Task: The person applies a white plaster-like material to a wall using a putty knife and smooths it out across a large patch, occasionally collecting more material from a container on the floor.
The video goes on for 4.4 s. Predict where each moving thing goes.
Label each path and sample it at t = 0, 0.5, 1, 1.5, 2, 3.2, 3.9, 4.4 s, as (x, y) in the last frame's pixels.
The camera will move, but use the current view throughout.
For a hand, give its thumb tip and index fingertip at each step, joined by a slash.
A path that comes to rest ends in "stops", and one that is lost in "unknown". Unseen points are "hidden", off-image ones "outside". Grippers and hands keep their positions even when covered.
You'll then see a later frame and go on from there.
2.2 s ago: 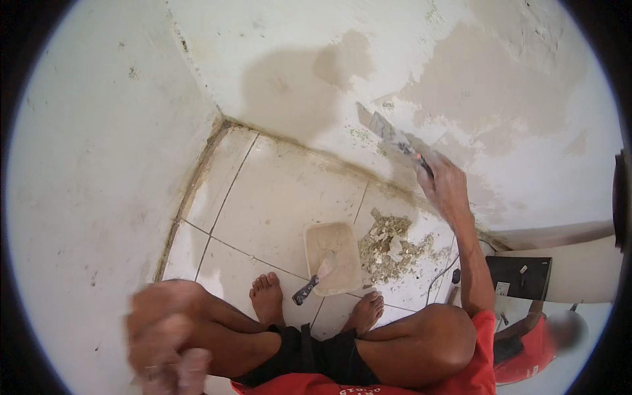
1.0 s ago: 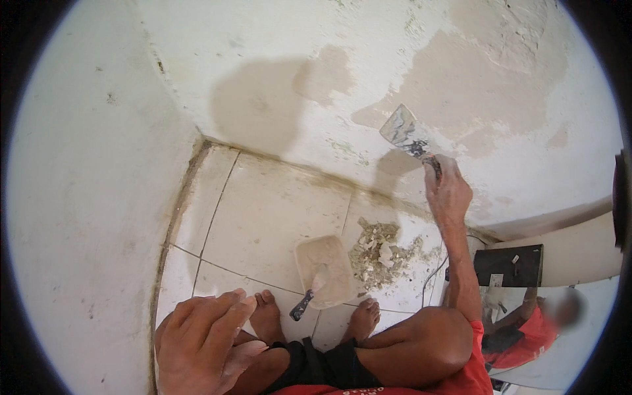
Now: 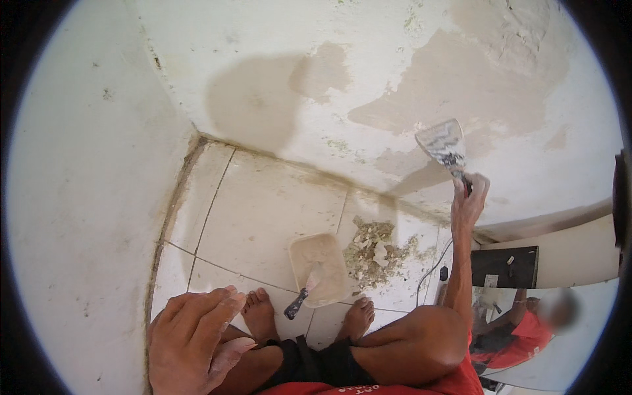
wide putty knife with black and red handle: (449, 158) (388, 128) (406, 163) (401, 173) (372, 188) (360, 148) (346, 160) (384, 154)
left hand: (251, 344)/(230, 297) (251, 338)/(251, 298) (255, 338)/(240, 294) (254, 345)/(234, 299) (241, 315)/(228, 275) (282, 365)/(255, 323) (279, 367)/(250, 326) (269, 364)/(241, 318)
right hand: (457, 180)/(466, 176) (399, 155)/(411, 149) (414, 188)/(424, 188) (409, 195)/(421, 191) (385, 212)/(388, 198) (387, 164)/(368, 145) (364, 181)/(350, 159) (418, 173)/(398, 155)

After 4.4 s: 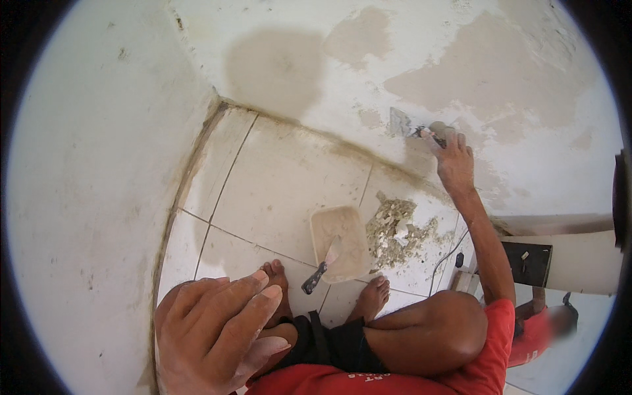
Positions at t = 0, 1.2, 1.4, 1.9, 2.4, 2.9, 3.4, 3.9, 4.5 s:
wide putty knife with black and red handle: (413, 129) (417, 109) (413, 111) (414, 107) (414, 108) (399, 105) (397, 156) (432, 222) (361, 214)
left hand: (292, 347)/(264, 295) (285, 345)/(278, 312) (289, 338)/(282, 307) (284, 348)/(273, 315) (278, 336)/(262, 303) (278, 335)/(267, 301) (283, 336)/(260, 292) (288, 323)/(275, 271) (298, 319)/(283, 278)
right hand: (445, 153)/(427, 132) (444, 137)/(431, 106) (445, 136)/(432, 106) (444, 131)/(428, 102) (442, 131)/(430, 105) (426, 127)/(415, 106) (416, 179)/(416, 157) (438, 256)/(441, 236) (379, 239)/(369, 219)

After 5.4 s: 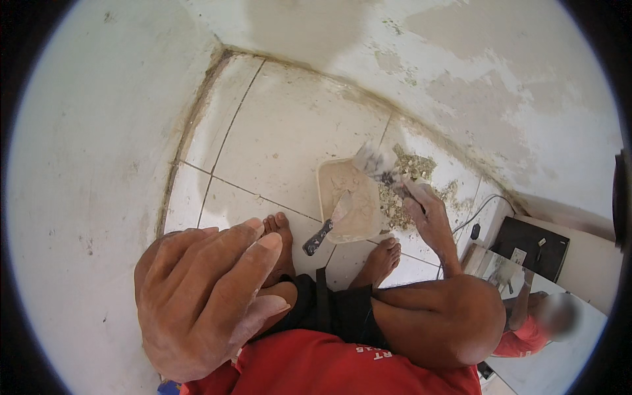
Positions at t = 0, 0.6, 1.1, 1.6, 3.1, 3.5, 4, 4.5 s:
wide putty knife with black and red handle: (384, 174) (407, 189) (404, 204) (402, 212) (408, 203) (409, 119) (433, 54) (409, 53)
narrow putty knife with dark handle: (329, 224) (333, 224) (347, 218) (329, 218) stops
left hand: (283, 305)/(262, 239) (329, 242)/(324, 228) (339, 231)/(338, 217) (317, 242)/(314, 221) (310, 234)/(311, 219) (307, 286)/(304, 239) (283, 329)/(286, 285) (291, 342)/(300, 303)
right hand: (406, 202)/(401, 180) (413, 212)/(413, 201) (407, 224)/(405, 217) (407, 231)/(407, 224) (418, 218)/(415, 217) (420, 147)/(424, 129) (453, 79)/(454, 68) (428, 81)/(433, 73)

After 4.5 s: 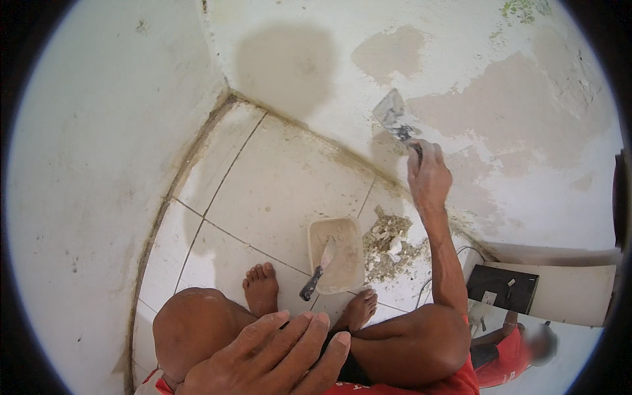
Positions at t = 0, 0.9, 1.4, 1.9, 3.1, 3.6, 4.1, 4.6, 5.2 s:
wide putty knife with black and red handle: (401, 128) (417, 134) (431, 148) (439, 134) (445, 135) (539, 204) (424, 265) (382, 259) (374, 255)
left hand: (316, 372)/(330, 339) (315, 367)/(321, 335) (312, 372)/(317, 337) (322, 375)/(326, 341) (307, 365)/(325, 332) (309, 345)/(333, 314) (302, 312)/(309, 277) (319, 289)/(310, 273) (318, 286)/(318, 269)
right hand: (414, 154)/(419, 147) (432, 157)/(437, 148) (442, 170)/(447, 162) (454, 152)/(458, 145) (461, 159)/(466, 153) (549, 226)/(552, 222) (421, 281)/(418, 276) (382, 275)/(375, 269) (374, 269)/(366, 265)

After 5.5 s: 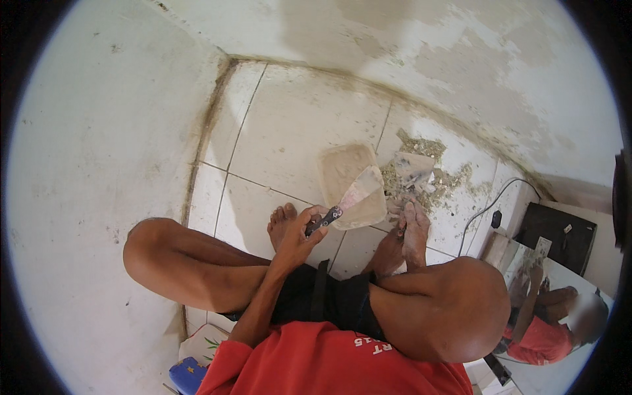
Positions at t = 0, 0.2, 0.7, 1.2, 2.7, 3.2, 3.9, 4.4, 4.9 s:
wide putty knife with black and red handle: (411, 186) (410, 186) (389, 206) (409, 195) hidden hidden hidden hidden hidden
narrow putty knife with dark handle: (339, 209) (329, 210) (326, 205) (325, 206) hidden hidden hidden hidden hidden
left hand: (325, 231)/(324, 212) (314, 233)/(310, 216) (302, 220)/(304, 210) (316, 221)/(310, 210) (305, 220)/(317, 182) (292, 224)/(308, 184) (310, 213)/(325, 173) (303, 216)/(316, 176) (302, 217)/(312, 176)
right hand: (409, 202)/(403, 196) (417, 207)/(409, 202) (410, 211)/(400, 214) (422, 216)/(419, 205) unknown

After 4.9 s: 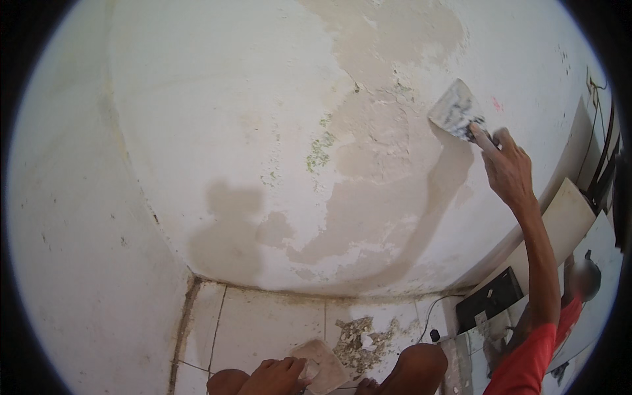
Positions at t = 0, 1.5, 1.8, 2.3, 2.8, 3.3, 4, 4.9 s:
wide putty knife with black and red handle: (467, 122) (477, 124) outside (405, 74) (485, 138) (354, 27) (430, 86) (472, 91)
left hand: (304, 381)/(301, 360) (304, 376)/(300, 358) (316, 368)/(312, 350) (299, 374)/(298, 356) (299, 375)/(297, 355) (304, 371)/(297, 352) (302, 368)/(298, 350) (299, 372)/(294, 352)
right hand: (487, 150)/(470, 124) (491, 153)/(478, 124) (404, 26)/outside (441, 101)/(416, 74) (498, 164)/(489, 138) (402, 54)/(378, 33) (470, 103)/(443, 87) (472, 133)/(471, 100)

